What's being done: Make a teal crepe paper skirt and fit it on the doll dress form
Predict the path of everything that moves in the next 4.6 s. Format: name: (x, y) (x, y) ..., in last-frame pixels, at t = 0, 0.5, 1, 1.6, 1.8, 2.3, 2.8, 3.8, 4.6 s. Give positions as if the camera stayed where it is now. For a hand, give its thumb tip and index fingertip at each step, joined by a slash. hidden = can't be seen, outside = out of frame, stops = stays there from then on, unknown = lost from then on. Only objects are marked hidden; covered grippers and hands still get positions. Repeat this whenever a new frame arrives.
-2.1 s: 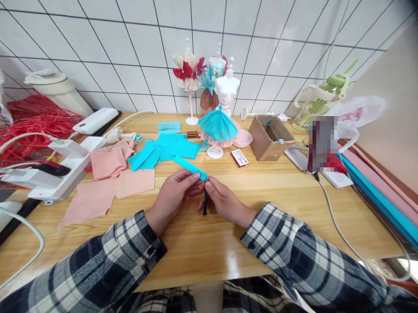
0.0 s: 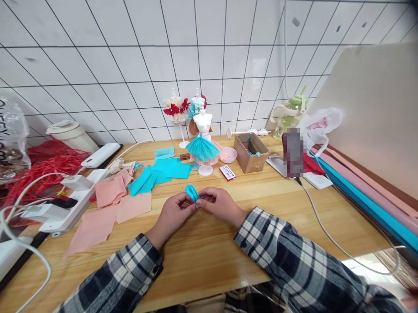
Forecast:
fringed teal crepe paper strip: (192, 193) (195, 190) (194, 187) (194, 185) (194, 190) (195, 184) (200, 180) (200, 189) (202, 189)
left hand: (202, 205)/(197, 204) (190, 197)/(195, 187) (187, 193)/(189, 185) (179, 189)/(182, 185) (182, 194)/(188, 183) (181, 191)/(181, 186) (177, 190)/(176, 187) (188, 199)/(190, 196) (187, 198)/(188, 203)
right hand: (197, 202)/(195, 200) (202, 195)/(200, 197) (209, 189)/(210, 194) (213, 186)/(215, 191) (210, 188)/(213, 194) (218, 182)/(216, 182) (225, 176)/(221, 174) stops

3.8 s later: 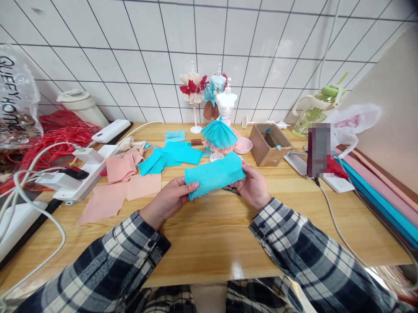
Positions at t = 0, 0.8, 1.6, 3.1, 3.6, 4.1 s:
fringed teal crepe paper strip: (214, 176) (215, 176) (211, 175) (153, 154) (143, 154) (142, 154)
left hand: (201, 184)/(203, 182) (200, 183)/(199, 188) (202, 185)/(203, 182) (152, 154)/(150, 150) (138, 151)/(139, 147) (137, 152)/(136, 147)
right hand: (240, 164)/(234, 161) (240, 165)/(235, 161) (237, 166)/(232, 163) (205, 204)/(201, 181) (199, 182)/(202, 173) (193, 197)/(195, 179)

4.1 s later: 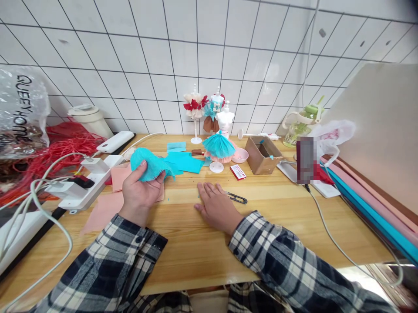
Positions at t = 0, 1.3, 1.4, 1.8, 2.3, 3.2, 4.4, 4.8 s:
fringed teal crepe paper strip: (150, 164) (181, 172) (181, 171) (184, 171) (196, 180) (198, 183) (206, 201) (206, 201)
left hand: (147, 163)/(145, 158) (181, 172)/(181, 164) (181, 172)/(180, 164) (180, 169)/(184, 167) (195, 183)/(186, 170) (190, 182)/(185, 171) (199, 192)/(201, 192) (156, 179)/(156, 179)
right hand: (195, 205)/(197, 187) (267, 130)/(263, 127) (269, 132)/(270, 125) (256, 160)/(251, 149) (239, 184)/(237, 182) (244, 176)/(243, 176) (257, 176)/(253, 172) (258, 173)/(252, 170)

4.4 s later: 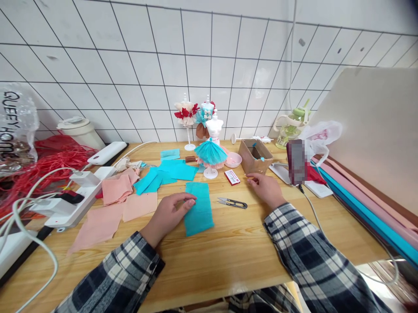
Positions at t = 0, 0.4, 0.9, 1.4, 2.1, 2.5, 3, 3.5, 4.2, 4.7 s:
white tape roll: hidden hidden hidden (135, 154) (116, 153) (178, 188) (194, 192) (194, 194) (194, 191) (190, 193)
small teal crepe paper pieces: (149, 181) (149, 181) (149, 181) (156, 171) (148, 179) stops
left hand: (193, 201)/(195, 200) (150, 190)/(150, 190) unknown
right hand: (251, 181)/(247, 177) (252, 177)/(247, 175) (253, 178)/(244, 176) (248, 181)/(240, 180) (231, 197)/(227, 195) (240, 188)/(237, 189) (201, 202)/(201, 191) (205, 199)/(204, 199) (216, 186)/(204, 195) (203, 204)/(200, 200)

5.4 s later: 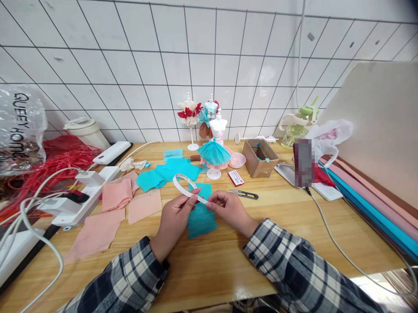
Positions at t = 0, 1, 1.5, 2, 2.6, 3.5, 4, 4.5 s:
black thread snips: (246, 194) (227, 187) (210, 202) stops
white tape roll: (186, 186) (171, 187) (172, 189) (171, 189) (174, 190) stops
left hand: (197, 197)/(201, 194) (195, 197)/(186, 183) (200, 199)/(188, 181) (201, 200)/(188, 180) (204, 201)/(189, 180) (204, 202)/(190, 180) (203, 202)/(188, 179) (205, 205)/(192, 180)
right hand: (204, 205)/(206, 207) (229, 192)/(229, 192) (208, 206)/(209, 208) stops

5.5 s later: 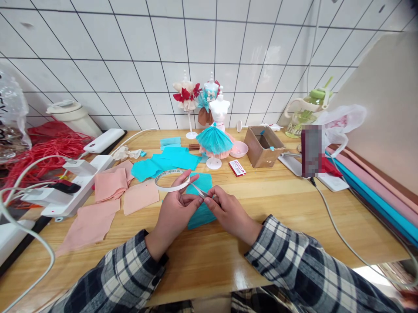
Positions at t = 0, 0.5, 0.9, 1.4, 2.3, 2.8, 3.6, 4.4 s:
black thread snips: (208, 195) (205, 193) (205, 193) (208, 195) (219, 183) (220, 194) (219, 194) (209, 196)
white tape roll: (172, 180) (175, 181) (176, 181) (176, 181) (174, 185) (182, 188) (178, 188) (169, 187)
left hand: (204, 197)/(190, 168) (208, 200)/(193, 171) (208, 200)/(193, 171) (208, 201)/(194, 171) (203, 197)/(190, 171) (213, 205)/(200, 174) (207, 198)/(195, 175) (198, 193)/(185, 171)
right hand: (205, 200)/(208, 201) (206, 198)/(209, 201) (206, 198)/(209, 202) (206, 199)/(209, 200) (217, 186)/(218, 190) (209, 199)/(209, 200) (206, 200)/(210, 205) (208, 199)/(212, 209)

